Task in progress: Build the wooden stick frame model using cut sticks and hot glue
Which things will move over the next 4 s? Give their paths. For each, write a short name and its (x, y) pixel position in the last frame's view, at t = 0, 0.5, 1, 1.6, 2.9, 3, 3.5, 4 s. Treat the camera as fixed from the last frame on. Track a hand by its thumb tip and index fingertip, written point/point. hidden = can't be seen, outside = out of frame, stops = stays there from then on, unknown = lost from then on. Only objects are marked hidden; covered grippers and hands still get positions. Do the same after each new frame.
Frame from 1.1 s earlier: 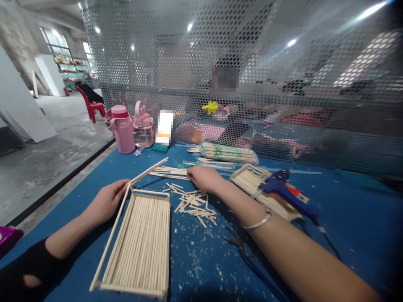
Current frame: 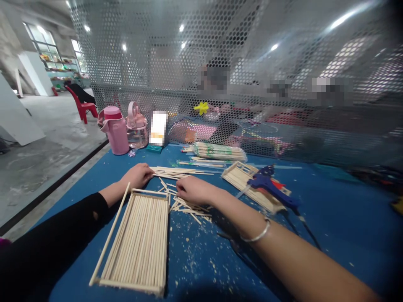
wooden stick tray frame with raised rail: (137, 238) (137, 238) (137, 238) (137, 238) (137, 238) (137, 238) (137, 238) (154, 238)
pile of short cut sticks: (188, 206) (187, 209) (193, 223) (195, 222) (191, 235) (192, 241) (188, 229) (192, 227)
dark blue-handled cutting pliers: (239, 252) hidden hidden (242, 221) (257, 226) stops
left hand: (153, 175)/(155, 176) (144, 172)/(148, 169) (137, 177)/(142, 174) (130, 186)/(133, 183) (128, 186)/(130, 184) (127, 185)/(130, 183) (83, 265)/(97, 236) (131, 266)/(136, 238)
right hand: (179, 195)/(180, 196) (168, 190)/(158, 191) (218, 232)/(208, 229) (241, 229)/(235, 230) (185, 234)/(187, 237) (195, 228)/(188, 226) (192, 220)/(187, 216) (200, 222)/(192, 220)

